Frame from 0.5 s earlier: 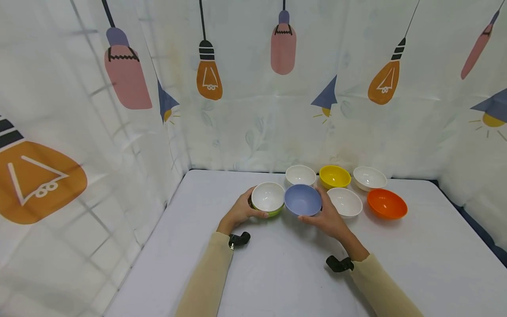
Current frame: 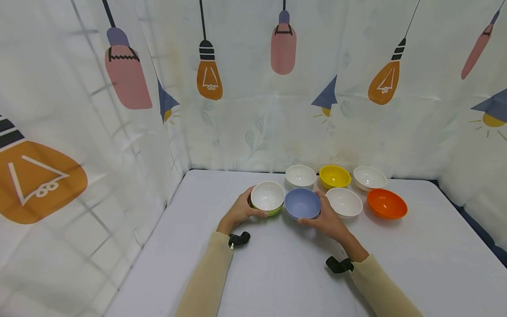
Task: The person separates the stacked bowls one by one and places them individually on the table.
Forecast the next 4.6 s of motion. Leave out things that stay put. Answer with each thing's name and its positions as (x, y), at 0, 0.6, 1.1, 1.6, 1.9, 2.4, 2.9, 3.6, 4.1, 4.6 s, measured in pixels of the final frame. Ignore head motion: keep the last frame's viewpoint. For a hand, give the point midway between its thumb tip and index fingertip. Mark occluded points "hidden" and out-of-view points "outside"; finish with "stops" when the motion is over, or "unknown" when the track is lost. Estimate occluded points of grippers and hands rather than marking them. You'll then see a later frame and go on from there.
right hand: (301, 206) (301, 208) (300, 207) (301, 205) (301, 205) (301, 205) (301, 203) (301, 199) (290, 199) (275, 196)

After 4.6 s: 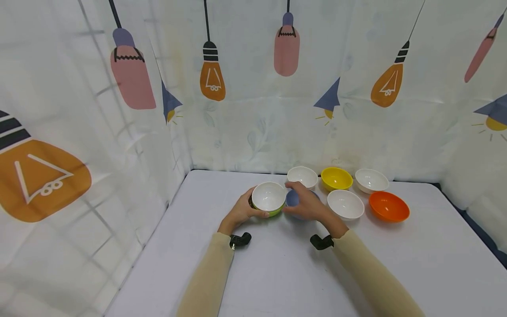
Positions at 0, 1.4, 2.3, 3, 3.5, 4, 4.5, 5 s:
green bowl: (268, 204) (267, 206) (266, 204) (266, 201) (260, 193) (260, 187) (261, 183) (261, 181)
left hand: (258, 202) (259, 201) (258, 202) (257, 201) (249, 194) (245, 189) (244, 185) (245, 182)
right hand: (277, 197) (265, 197) (265, 194) (270, 193) (271, 196) (269, 203) (266, 205) (264, 206)

